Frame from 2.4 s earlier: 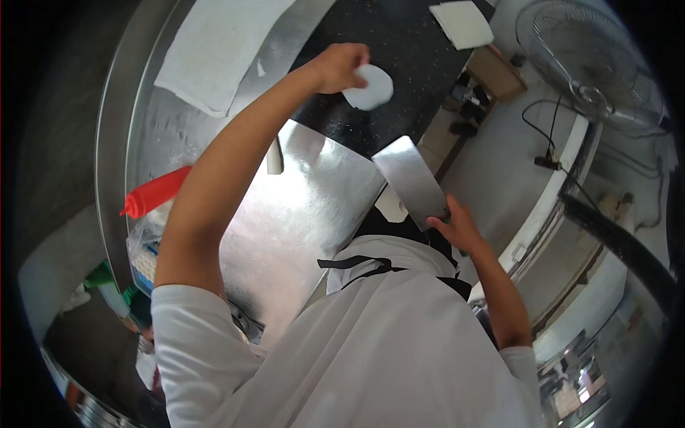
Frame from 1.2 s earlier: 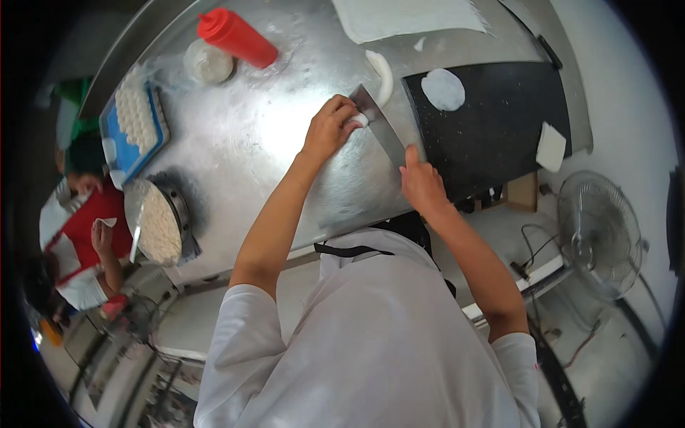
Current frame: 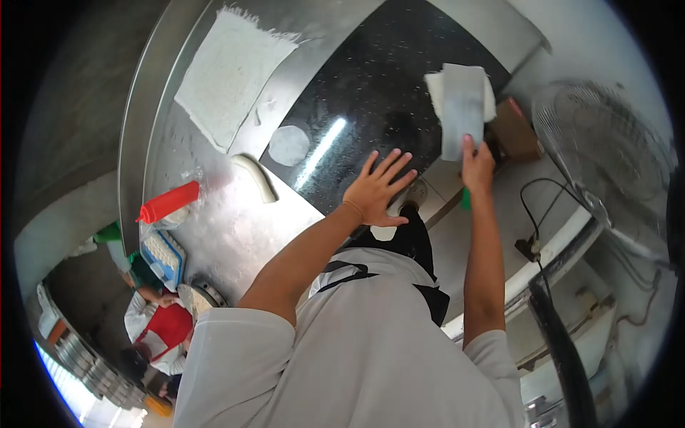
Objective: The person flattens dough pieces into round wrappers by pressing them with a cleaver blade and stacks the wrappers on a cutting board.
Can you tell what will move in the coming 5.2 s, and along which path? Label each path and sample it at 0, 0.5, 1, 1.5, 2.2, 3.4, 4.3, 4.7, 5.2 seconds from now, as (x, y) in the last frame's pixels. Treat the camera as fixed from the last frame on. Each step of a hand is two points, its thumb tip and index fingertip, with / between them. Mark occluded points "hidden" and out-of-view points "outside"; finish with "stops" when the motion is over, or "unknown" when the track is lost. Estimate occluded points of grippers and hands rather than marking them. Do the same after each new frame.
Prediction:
steel cleaver with green handle: (462, 110) (467, 168) (387, 222) (373, 186) (382, 171) (386, 179) (405, 170) (402, 166) (352, 234)
left hand: (404, 219)/(415, 171) (404, 209)/(401, 172) (380, 155)/(363, 120) (401, 191)/(413, 141) (409, 184)/(434, 143) (417, 188)/(431, 144) (427, 159)/(444, 114) (375, 193)/(408, 203) (361, 187)/(370, 181)
right hand: (465, 136)/(470, 142) (458, 196)/(456, 211) (380, 260)/(398, 248) (387, 228)/(409, 206) (379, 218)/(407, 195) (399, 224)/(425, 194) (409, 187)/(427, 161) (392, 212)/(412, 194) (361, 269)/(380, 253)

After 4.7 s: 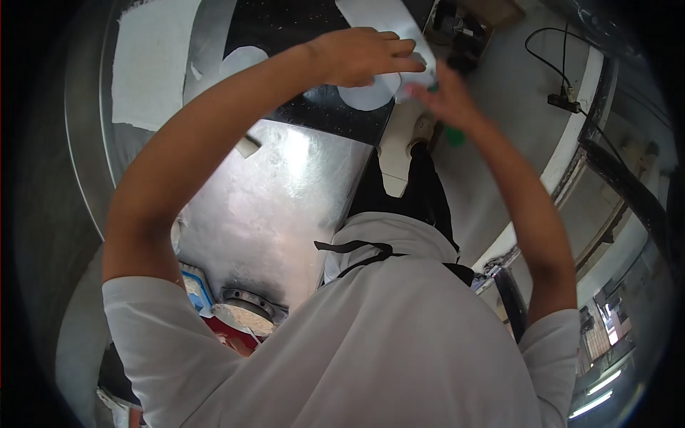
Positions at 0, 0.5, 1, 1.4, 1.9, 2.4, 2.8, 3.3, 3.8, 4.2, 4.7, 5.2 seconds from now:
steel cleaver with green handle: (391, 32) (368, 142) (394, 138) (358, 140) (253, 186) (282, 142) (500, 40) outside outside (489, 39) (390, 99) (366, 59)
long white dough log: (246, 146) (246, 146) (246, 146) (219, 135) (221, 141) stops
white dough wrapper: (369, 86) (353, 85) (249, 52) stops
white dough wrapper: hidden hidden hidden hidden (235, 202) (232, 204) (360, 90) (365, 88) (369, 86) stops
left hand: (373, 70)/(422, 63) (353, 63)/(360, 53) (229, 61)/(224, 63) (247, 158)/(230, 152) (246, 198)/(233, 195) (239, 194)/(228, 191) (355, 88)/(356, 50) (431, 74)/(412, 18) (438, 78)/(402, 24) (395, 11)/outside (386, 12)/outside (408, 57)/outside
right hand: (406, 88)/(419, 62) (399, 180)/(413, 152) (411, 188)/(426, 175) (385, 192)/(397, 173) (300, 192)/(291, 178) (327, 176)/(333, 155) (498, 90)/(508, 84) outside outside (492, 78)/(495, 101) (411, 150)/(426, 130) (404, 103)/(419, 66)

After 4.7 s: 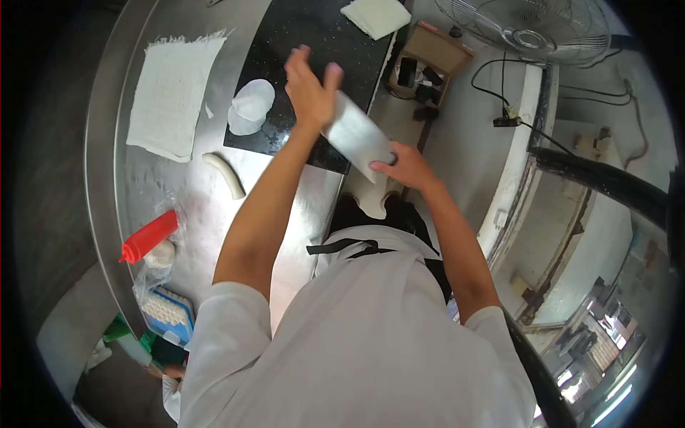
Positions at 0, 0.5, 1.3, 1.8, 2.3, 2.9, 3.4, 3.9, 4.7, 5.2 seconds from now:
steel cleaver with green handle: (354, 135) (337, 106) (339, 134) (345, 113) (351, 108) (354, 85) (349, 84) (355, 60) (337, 170) (363, 118)
white dough wrapper: (342, 124) (342, 124) (342, 124) (342, 124) (342, 124) (342, 124) (342, 124) (342, 124) (331, 115) (254, 93)
left hand: (345, 69)/(305, 45) (367, 103)/(357, 58) (368, 144)/(380, 98) (377, 117)/(379, 70) (383, 114)/(384, 66) (386, 80)/(361, 35) (379, 83)/(365, 33) (362, 68)/(360, 22) (317, 109)/(322, 97) (222, 113)/(207, 108)
right hand: (372, 170)/(384, 157) (366, 138)/(377, 110) (352, 177)/(366, 148) (372, 148)/(382, 119) (376, 147)/(385, 118) (385, 110)/(387, 82) (369, 125)/(370, 99) (373, 74)/(380, 55) (356, 203)/(369, 189) (380, 154)/(387, 145)

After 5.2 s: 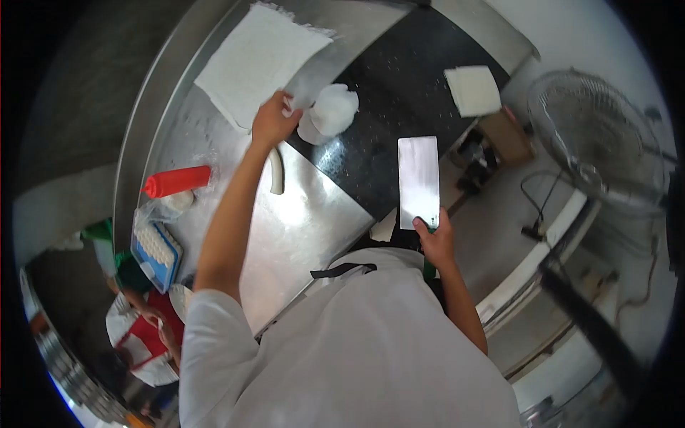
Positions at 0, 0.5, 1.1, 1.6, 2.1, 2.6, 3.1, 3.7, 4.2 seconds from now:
steel cleaver with green handle: (418, 183) (319, 177) (280, 200) (462, 172) (519, 117) (489, 95) (501, 176) (417, 191) (385, 175)
white dough wrapper: hidden hidden (269, 203) (391, 179) (388, 182) hidden hidden (396, 177) (396, 177)
left hand: (300, 113)/(288, 100) (275, 205)/(266, 199) (260, 207)/(255, 202) (385, 182)/(385, 175) (428, 165)/(422, 131) (432, 178)/(425, 142) (433, 148)/(428, 139) (294, 401)/(270, 385) (415, 177)/(412, 130)
right hand: (416, 221)/(426, 216) (353, 201)/(356, 183) (309, 227)/(308, 212) (447, 215)/(457, 210) (507, 156)/(512, 148) (483, 118)/(484, 127) (485, 203)/(489, 210) (410, 226)/(424, 217) (403, 215)/(420, 189)

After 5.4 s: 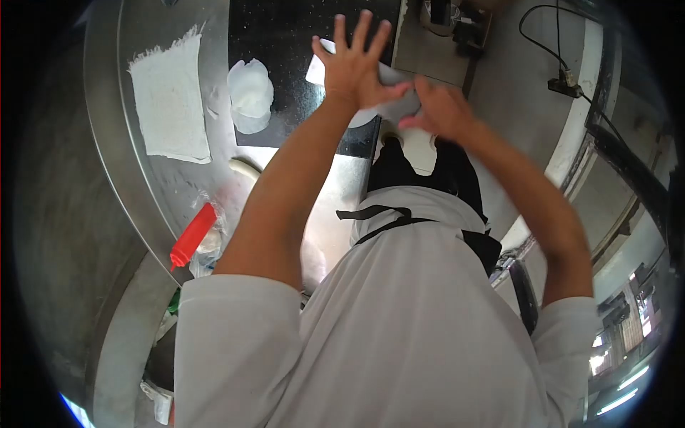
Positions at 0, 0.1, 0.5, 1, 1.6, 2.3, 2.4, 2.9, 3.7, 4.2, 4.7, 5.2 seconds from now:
steel cleaver with green handle: (364, 81) (358, 65) (359, 71) (354, 60) (353, 81) (378, 38) (377, 53) (372, 121) (379, 62) (280, 152) (272, 182) (393, 73)
white dough wrapper: (361, 114) (361, 114) (361, 114) (361, 114) (361, 114) (361, 114) (361, 114) (355, 104) (245, 86) stops
white dough wrapper: hidden hidden hidden hidden hidden hidden hidden hidden hidden hidden (259, 203) (339, 134)
left hand: (407, 87)/(389, 24) (405, 53)/(357, 1) (392, 60)/(369, 9) (399, 45)/outside (388, 75)/(366, 16) (391, 26)/outside (370, 72)/(394, 35) (342, 94)/(355, 86) (227, 91)/(212, 101) (270, 209)/(258, 198) (265, 197)/(256, 200) (346, 138)/(339, 128)
right hand: (402, 130)/(413, 91) (405, 96)/(410, 54) (405, 105)/(409, 63) (402, 83)/(393, 52) (396, 116)/(401, 76) (392, 35)/(387, 6) (390, 20)/outside (392, 160)/(405, 135) (422, 97)/(425, 78) (324, 150)/(317, 133) (308, 182)/(299, 173) (412, 127)/(423, 111)

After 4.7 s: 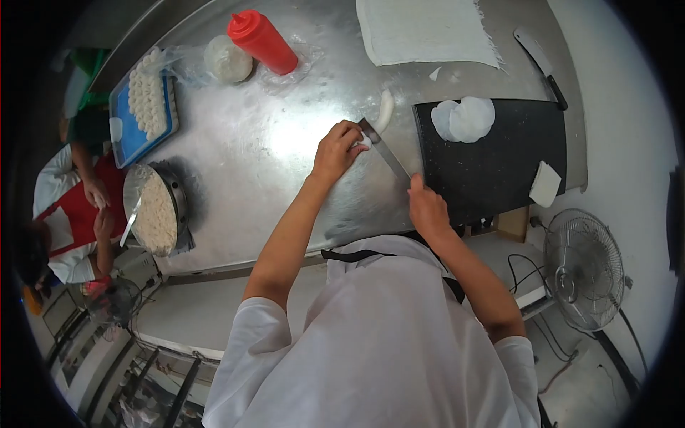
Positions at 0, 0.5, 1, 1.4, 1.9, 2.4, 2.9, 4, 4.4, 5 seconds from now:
steel cleaver with green handle: (385, 151) (507, 227) (524, 264) (560, 204) (536, 189) (492, 266) (466, 206) (496, 194) stops
white dough wrapper: (363, 142) (479, 215) (477, 207) hidden hidden hidden hidden (479, 208) stops
left hand: (366, 146)/(361, 137) (472, 218)/(480, 212) (472, 204)/(484, 188) (499, 219)/(514, 186) (498, 226)/(507, 198) (528, 217)/(539, 195) (472, 223)/(498, 191) (495, 216)/(529, 206) (502, 219)/(532, 201) (500, 217)/(529, 198)
right hand: (411, 193)/(417, 182) (486, 250)/(489, 249) (504, 279)/(506, 277) (550, 219)/(544, 218) (532, 204)/(526, 210) (477, 278)/(469, 290) (458, 239)/(472, 233) (470, 222)/(487, 219) (479, 232)/(496, 225) (479, 233)/(496, 223)

